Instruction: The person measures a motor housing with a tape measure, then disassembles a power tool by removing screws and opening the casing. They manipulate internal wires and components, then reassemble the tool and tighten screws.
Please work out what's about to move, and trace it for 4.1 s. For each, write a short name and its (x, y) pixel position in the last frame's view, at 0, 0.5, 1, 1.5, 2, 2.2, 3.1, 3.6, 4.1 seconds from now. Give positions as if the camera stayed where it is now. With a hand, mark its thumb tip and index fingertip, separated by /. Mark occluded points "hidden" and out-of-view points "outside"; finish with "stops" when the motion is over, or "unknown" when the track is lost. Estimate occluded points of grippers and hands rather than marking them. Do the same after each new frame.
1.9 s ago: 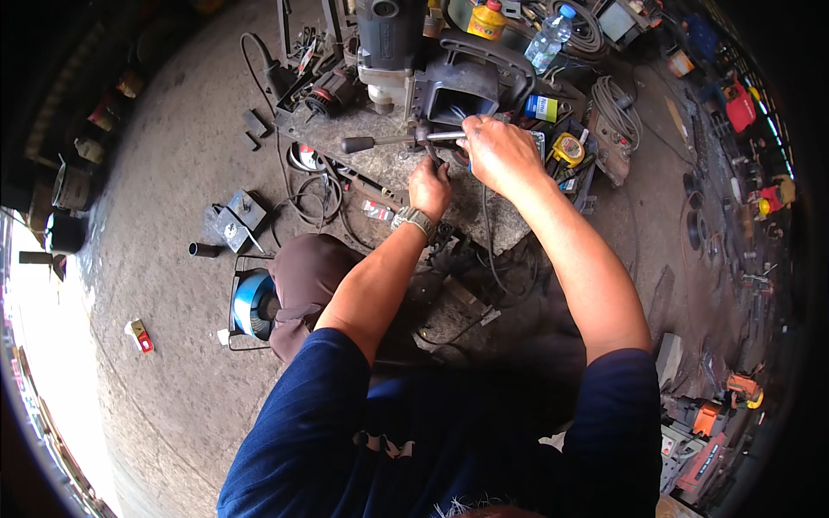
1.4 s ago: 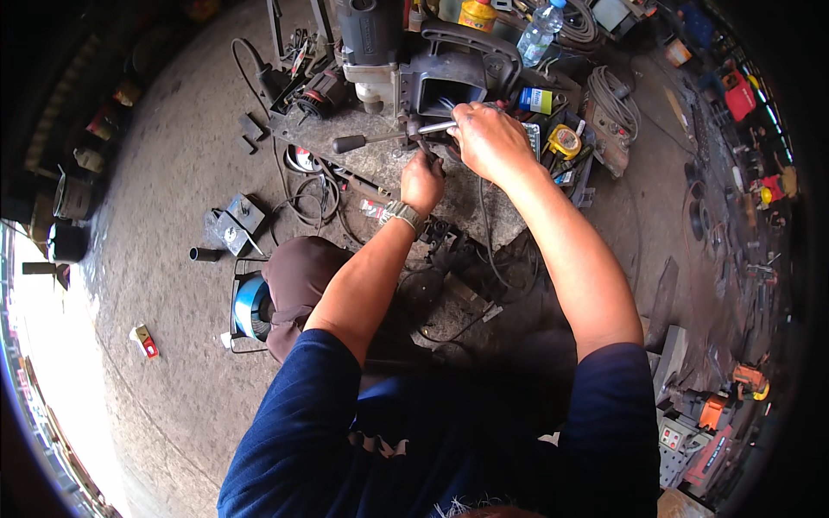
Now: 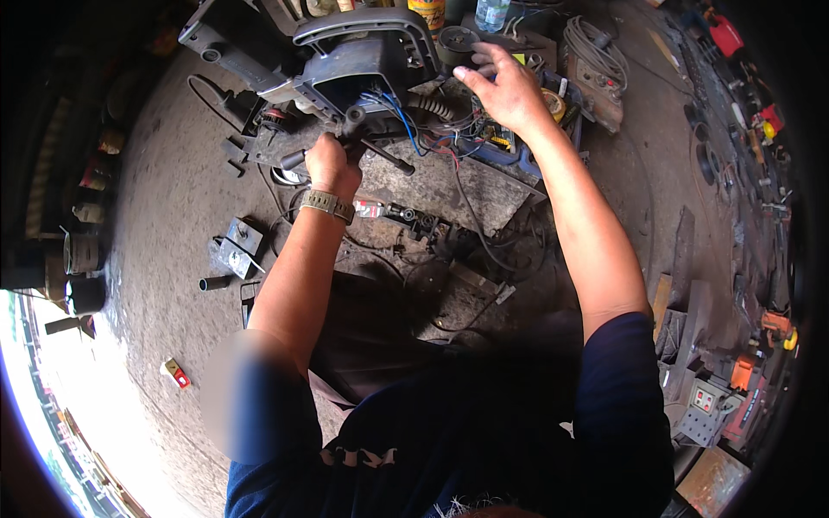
grey magnetic drill (power tool): (330, 75) (326, 76) (355, 78) (367, 96) (419, 113) (408, 116) (423, 135) (387, 179) (327, 181)
left hand: (333, 132)/(342, 125) (325, 124)/(332, 118) (329, 106)/(333, 107) (330, 103)/(342, 112) (374, 134)/(384, 144) (368, 138)/(380, 142) (405, 186)/(418, 177) (351, 195)/(369, 193) (299, 134)/(314, 157)
right hand: (453, 71)/(475, 43) (388, 44)/(401, 26) (373, 85)/(380, 77) (373, 109)/(387, 104) (415, 124)/(423, 126) (407, 136)/(415, 136) (397, 66)/(407, 78) (345, 84)/(347, 97) (322, 90)/(319, 91)

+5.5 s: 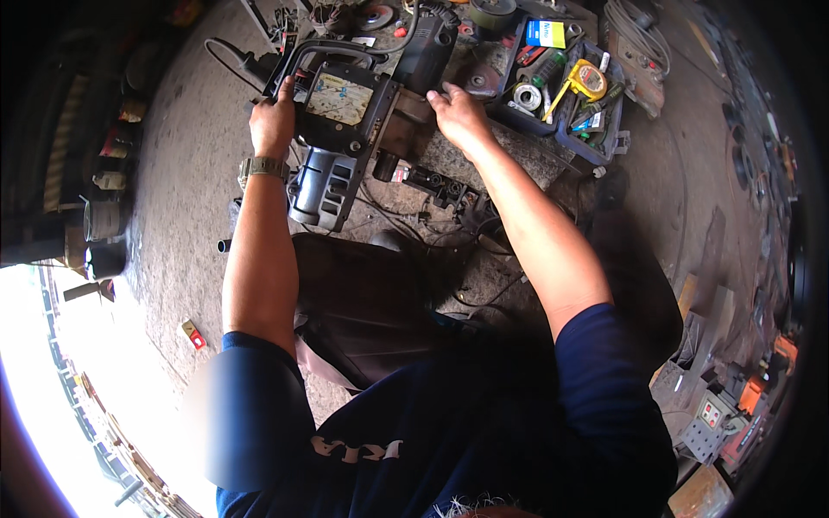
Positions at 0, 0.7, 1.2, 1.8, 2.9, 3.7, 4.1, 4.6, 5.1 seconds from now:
grey magnetic drill (power tool): (356, 123) (358, 121) (354, 121) (331, 115) (360, 116) (358, 124) (355, 120) (354, 122) (368, 122)
green-handled screwdriver: (549, 67) (549, 67) (549, 67) (549, 67) (549, 67) (549, 67) (549, 67) (549, 67) (560, 44)
left hand: (290, 78)/(282, 107) (300, 74)/(293, 102) (301, 72)/(291, 80) (291, 78)/(287, 76) (295, 72)/(293, 75) (304, 68)/(300, 70) (295, 73)/(294, 76) (294, 79)/(294, 77) (309, 73)/(303, 71)
right hand: (428, 95)/(448, 86) (431, 99)/(452, 80) (473, 151)/(477, 139) (420, 234)/(418, 227) (635, 113)/(650, 101) (623, 121)/(629, 88) (622, 110)/(625, 99) (566, 60)/(563, 48) (571, 50)/(574, 34)

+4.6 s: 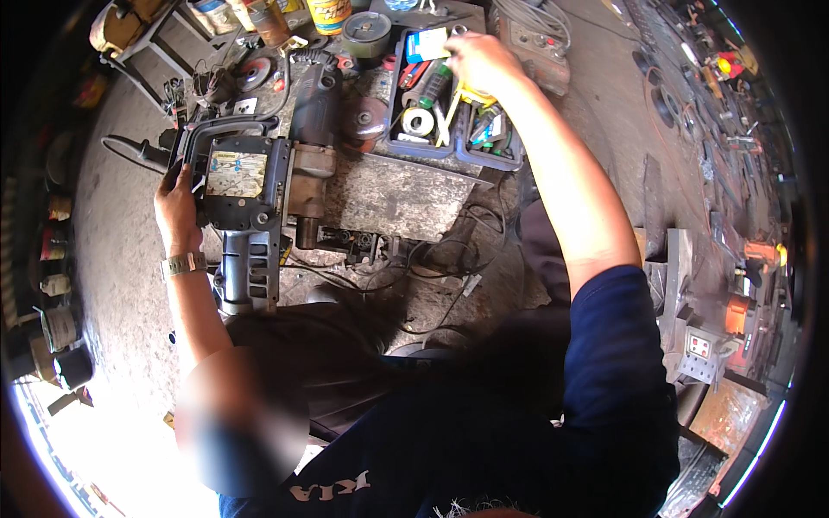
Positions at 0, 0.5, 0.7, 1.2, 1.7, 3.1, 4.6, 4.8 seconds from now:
grey magnetic drill (power tool): (254, 194) (248, 204) (244, 211) (247, 209) (237, 221) (235, 218) (244, 211) (245, 211)
green-handled screwdriver: (435, 85) (444, 55) (526, 5) (314, 120) (248, 220) (304, 159) (238, 235) (236, 244)
left hand: (185, 168)/(187, 163) (197, 158)/(193, 155) (195, 156)/(196, 153) (196, 151)/(197, 149) (194, 157)/(198, 149) (152, 163)/(184, 166) (194, 154)/(196, 154) (191, 148)/(195, 147)
right hand: (454, 68)/(449, 55) (457, 56)/(457, 38) outside (309, 81)/(329, 74) (319, 100)/(289, 136) (378, 62)/(344, 88) (286, 204)/(261, 176) (263, 225)/(269, 167)

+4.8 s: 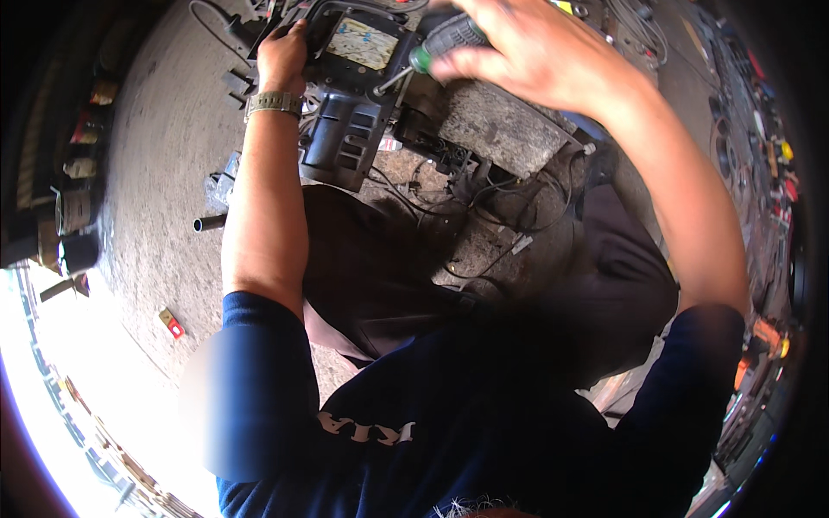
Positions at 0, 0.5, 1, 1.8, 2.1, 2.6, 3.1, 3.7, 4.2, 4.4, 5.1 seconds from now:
green-handled screwdriver: (426, 56) (428, 54) (430, 53) (415, 52) (419, 58) (447, 68) (444, 59) (444, 60) (475, 56) (550, 72) (638, 145)
round black cap: (377, 93) (377, 93) (377, 93) (377, 93) (377, 93) (377, 93) (377, 93) (375, 92) (381, 85) (382, 88) (319, 21)
left hand: (305, 19)/(305, 22) (302, 20)/(302, 23) (306, 21)/(306, 25) (308, 21)/(304, 27) (305, 22)/(300, 28) (308, 20)/(305, 26) (319, 29)/(305, 25) (380, 102)/(385, 74) (377, 96)/(382, 79) (377, 95)/(382, 79) (297, 23)/(304, 16)
right hand: (447, 59)/(458, 23) (444, 45)/(453, 27) (449, 47)/(432, 20) (441, 50)/(414, 17) (456, 64)/(443, 27) (469, 75)/(472, 23) (456, 58)/(475, 7) (456, 56)/(470, 6) (494, 52)/(515, 10) (574, 73)/(594, 38) (669, 152)/(670, 137)

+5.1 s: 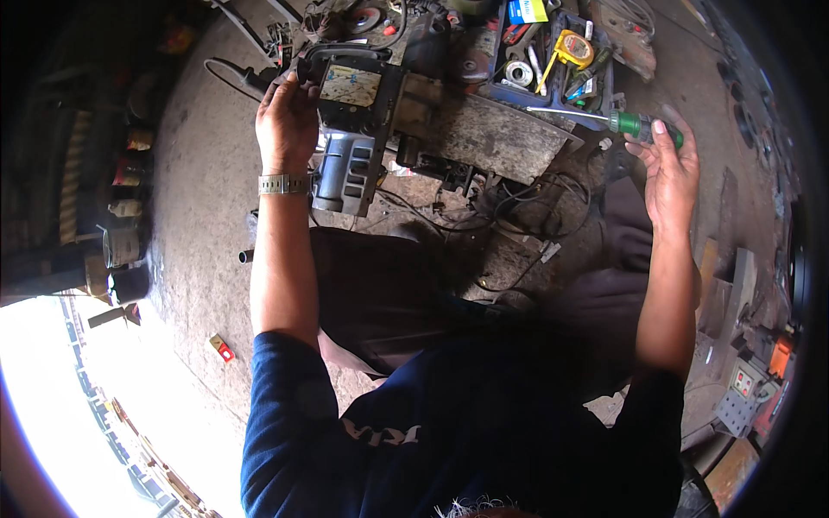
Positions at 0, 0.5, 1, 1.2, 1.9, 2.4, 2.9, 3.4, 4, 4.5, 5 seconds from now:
green-handled screwdriver: (628, 124) (640, 117) (617, 164) (556, 187) (561, 192) (541, 201) (542, 198) (534, 196) (572, 192) (571, 173) (567, 175)
round black cap: (304, 75) (411, 104) (519, 172) (525, 184) (508, 189) (516, 188) (510, 187) (508, 187) (542, 159) (541, 134) (536, 135)
left hand: (290, 78)/(295, 70) (392, 99)/(401, 96) (508, 161)/(512, 158) (526, 183)/(525, 169) (499, 179)/(508, 175) (500, 168)/(525, 170) (494, 167)/(526, 168) (489, 160)/(515, 159) (503, 166)/(516, 167) (502, 177)/(509, 178) (501, 185)/(506, 183)
right hand: (659, 122)/(660, 107) (676, 122)/(677, 108) (604, 154)/(599, 138) (538, 184)/(528, 168) (534, 178)/(537, 166) (523, 196)/(527, 184) (524, 195)/(524, 187) (521, 196)/(513, 174) (541, 163)/(543, 145) (539, 140)/(537, 120) (534, 141)/(535, 122)

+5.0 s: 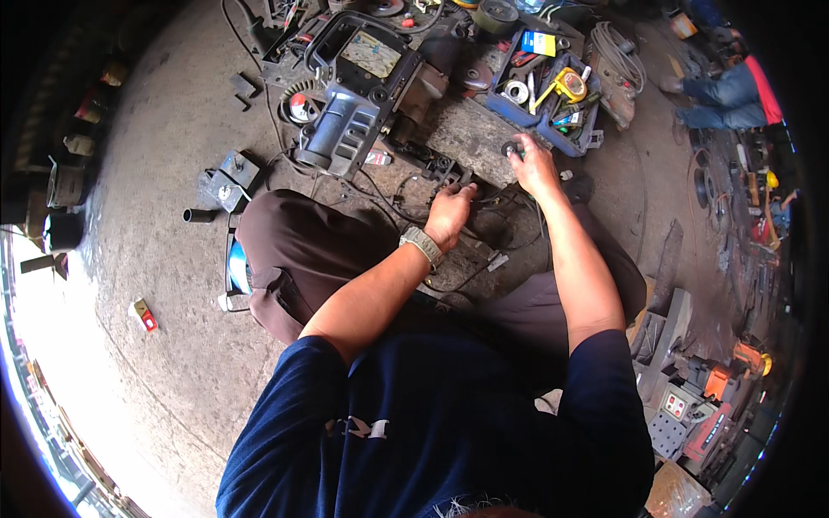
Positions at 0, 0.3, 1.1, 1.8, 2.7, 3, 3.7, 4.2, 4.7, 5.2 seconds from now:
grey magnetic drill (power tool): (368, 84) (368, 84) (368, 84) (368, 84) (368, 84) (371, 87) (387, 90) (378, 93) stops
green-handled screwdriver: (534, 189) hidden hidden hidden (494, 154) (478, 180) (490, 174) (470, 144) (477, 150) (487, 159)
left hand: (472, 185)/(475, 186) (463, 183)/(468, 184) (436, 129)/(439, 131) (458, 151)/(457, 149) (293, 49)/(291, 70) (327, 49)/(305, 65) (343, 35)/(339, 37) (334, 39)/(333, 42) (339, 41)/(332, 47) (319, 45)/(320, 54)
right hand: (510, 154)/(514, 138) (500, 146)/(504, 128) (469, 134)/(473, 122) (507, 143)/(516, 139) (498, 118)/(494, 122) (463, 141)/(465, 138) (474, 161)/(487, 135) (462, 143)/(473, 114) (425, 89)/(440, 59) (423, 130)/(426, 132)

